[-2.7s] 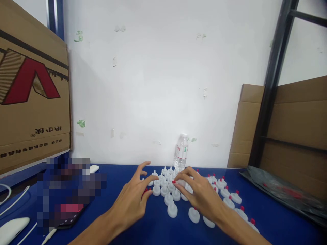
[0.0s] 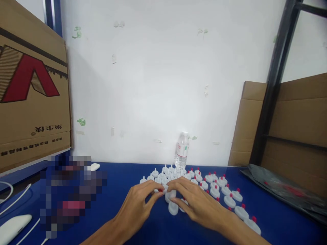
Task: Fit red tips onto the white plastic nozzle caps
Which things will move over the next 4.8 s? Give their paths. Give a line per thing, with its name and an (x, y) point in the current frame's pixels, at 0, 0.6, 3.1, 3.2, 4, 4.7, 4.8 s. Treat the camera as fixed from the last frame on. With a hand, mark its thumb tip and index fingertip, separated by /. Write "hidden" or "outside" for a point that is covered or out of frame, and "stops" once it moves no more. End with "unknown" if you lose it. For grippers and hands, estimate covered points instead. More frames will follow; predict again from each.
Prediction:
white plastic nozzle cap: (171, 193) (170, 193) (178, 195) stops
white plastic nozzle cap: hidden hidden hidden (188, 187) (174, 197) (173, 203) (173, 202)
small red tip: (160, 191) (161, 192) (179, 189) stops
small red tip: hidden hidden hidden hidden (165, 194) (175, 181) (176, 179)
left hand: (161, 191)/(166, 192) (164, 192)/(162, 195) (148, 189)/(150, 191) (149, 187)/(151, 190) (163, 196)/(170, 197) (165, 200)/(164, 219) (164, 199)/(163, 215)
right hand: (174, 201)/(167, 195) (174, 201)/(169, 196) (184, 183)/(184, 186) (185, 188)/(186, 189) (169, 207)/(167, 192) (168, 217)/(166, 204) (168, 212)/(164, 198)

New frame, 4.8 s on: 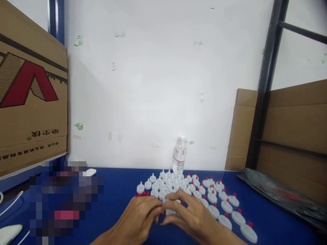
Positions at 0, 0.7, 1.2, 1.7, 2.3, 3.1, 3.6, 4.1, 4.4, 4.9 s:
white plastic nozzle cap: (171, 208) (187, 176) (188, 186) hidden hidden hidden hidden hidden hidden hidden
white plastic nozzle cap: hidden hidden hidden hidden (185, 175) (173, 204) (174, 208) (186, 179) (189, 186) hidden
small red tip: (174, 185) (181, 174) (182, 182) hidden hidden hidden hidden hidden hidden hidden
small red tip: hidden hidden hidden hidden hidden (164, 204) (173, 189) (180, 178) (187, 181) hidden
left hand: (162, 205)/(161, 221) (145, 197)/(147, 197) (144, 194)/(147, 196) (147, 188)/(149, 190) (153, 188)/(156, 190) (163, 205)/(166, 204) (164, 205)/(162, 223) (145, 186)/(149, 189) (146, 191)/(149, 193) (148, 194)/(149, 194)
right hand: (166, 219)/(161, 204) (185, 174)/(181, 170) (184, 185)/(183, 184) (183, 185)/(184, 189) (188, 174)/(188, 176) (166, 217)/(167, 199) (168, 221)/(170, 208) (184, 178)/(182, 177) (186, 181)/(187, 182) (186, 185)/(189, 190)

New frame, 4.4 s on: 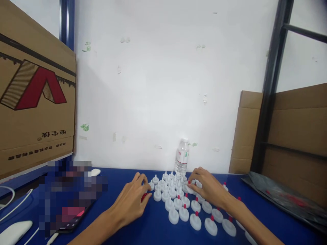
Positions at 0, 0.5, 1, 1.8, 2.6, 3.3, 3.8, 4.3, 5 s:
white plastic nozzle cap: hidden hidden (187, 185) (174, 194) (169, 203) (189, 182) hidden hidden hidden
small red tip: hidden hidden hidden (167, 193) (178, 184) (186, 178) hidden hidden hidden
left hand: (149, 191)/(152, 193) (151, 194)/(152, 194) (151, 191)/(153, 192) (162, 197)/(172, 194) (165, 198)/(163, 215) (143, 182)/(148, 181) (148, 194)/(151, 193) (146, 192)/(149, 195) (159, 191)/(162, 190)
right hand: (188, 182)/(189, 183) (188, 186)/(192, 191) (187, 183)/(187, 189) (174, 204)/(170, 191) (178, 206)/(169, 210) (189, 178)/(188, 185) (187, 183)/(191, 194) (184, 187)/(185, 195) (180, 195)/(173, 185)

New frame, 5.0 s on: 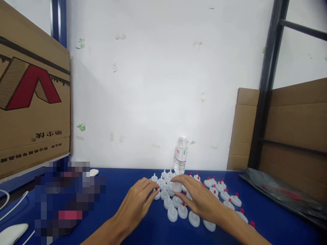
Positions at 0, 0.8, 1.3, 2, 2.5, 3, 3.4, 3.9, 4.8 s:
white plastic nozzle cap: (176, 186) (168, 195) (169, 192) (179, 187) hidden hidden hidden hidden hidden
white plastic nozzle cap: (172, 214) (172, 214) (172, 214) (172, 214) (172, 214) (176, 206) (172, 203) (169, 200) (178, 197)
small red tip: hidden (162, 196) (161, 194) (155, 197) (162, 200) (163, 199) (163, 198) (163, 196) (170, 196)
left hand: (157, 191)/(161, 190) (165, 197)/(165, 200) (163, 194)/(164, 199) (153, 196)/(155, 199) (162, 202)/(169, 201) (171, 209)/(174, 210) (170, 207)/(173, 207) (164, 197)/(166, 198) (153, 184)/(154, 189)
right hand: (178, 194)/(171, 184) (173, 204)/(167, 200) (178, 200)/(166, 200) (182, 187)/(180, 194) (178, 198)/(176, 196) (173, 210)/(169, 208) (172, 210)/(166, 204) (169, 207)/(163, 194) (176, 197)/(169, 193)

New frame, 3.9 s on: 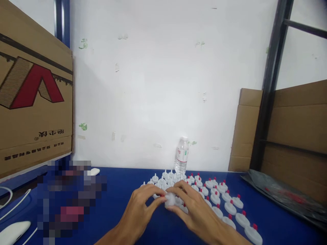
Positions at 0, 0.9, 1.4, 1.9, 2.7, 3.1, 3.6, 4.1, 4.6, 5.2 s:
white plastic nozzle cap: (171, 200) (181, 198) (173, 226) stops
white plastic nozzle cap: (169, 204) (169, 204) (169, 204) (169, 205) (171, 197) (171, 196) (169, 199) (165, 199) (168, 211) (169, 210)
small red tip: (165, 197) (173, 196) (170, 217) (172, 216) (174, 215) stops
left hand: (166, 197)/(167, 199) (154, 184)/(155, 189) (146, 188)/(148, 192) (147, 194)/(148, 197) (164, 192)/(167, 192) (166, 193)/(166, 195) (166, 194)/(164, 212) (164, 194)/(157, 212) (140, 179)/(146, 183) (145, 181)/(146, 184)
right hand: (170, 208)/(165, 194) (178, 198)/(171, 194) (170, 225)/(171, 221) (172, 215)/(165, 210) (175, 206)/(164, 191) (175, 206)/(167, 194) (177, 208)/(169, 208) (176, 209)/(164, 213) (169, 215)/(161, 209) (169, 213)/(165, 214)

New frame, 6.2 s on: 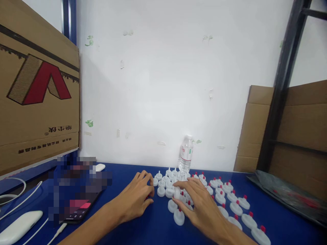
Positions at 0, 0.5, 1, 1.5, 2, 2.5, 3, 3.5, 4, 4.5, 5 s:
white plastic nozzle cap: (176, 193) (173, 195) (174, 197) (176, 196) (224, 162) (226, 177) hidden hidden hidden hidden hidden
white plastic nozzle cap: (161, 191) (161, 191) (161, 191) (161, 191) (161, 191) (161, 191) (161, 191) (163, 195) (174, 194) (178, 187) (177, 190)
small red tip: hidden (164, 194) (167, 196) (168, 193) (217, 161) hidden hidden hidden hidden hidden hidden
left hand: (151, 201)/(152, 202) (166, 194)/(169, 194) (170, 196)/(172, 196) (168, 192)/(168, 200) (149, 181)/(149, 187) (145, 179)/(145, 185) (151, 185)/(155, 183) (161, 194)/(169, 188) (167, 190)/(170, 191) (150, 195)/(151, 195) (158, 191)/(162, 190)
right hand: (177, 198)/(173, 187) (175, 203)/(169, 191) (176, 205)/(170, 191) (178, 200)/(170, 190) (217, 159)/(219, 161) (225, 173)/(225, 174) (218, 166)/(223, 177) (212, 159)/(211, 164) (176, 200)/(171, 187) (181, 192)/(176, 182) (179, 196)/(174, 185)

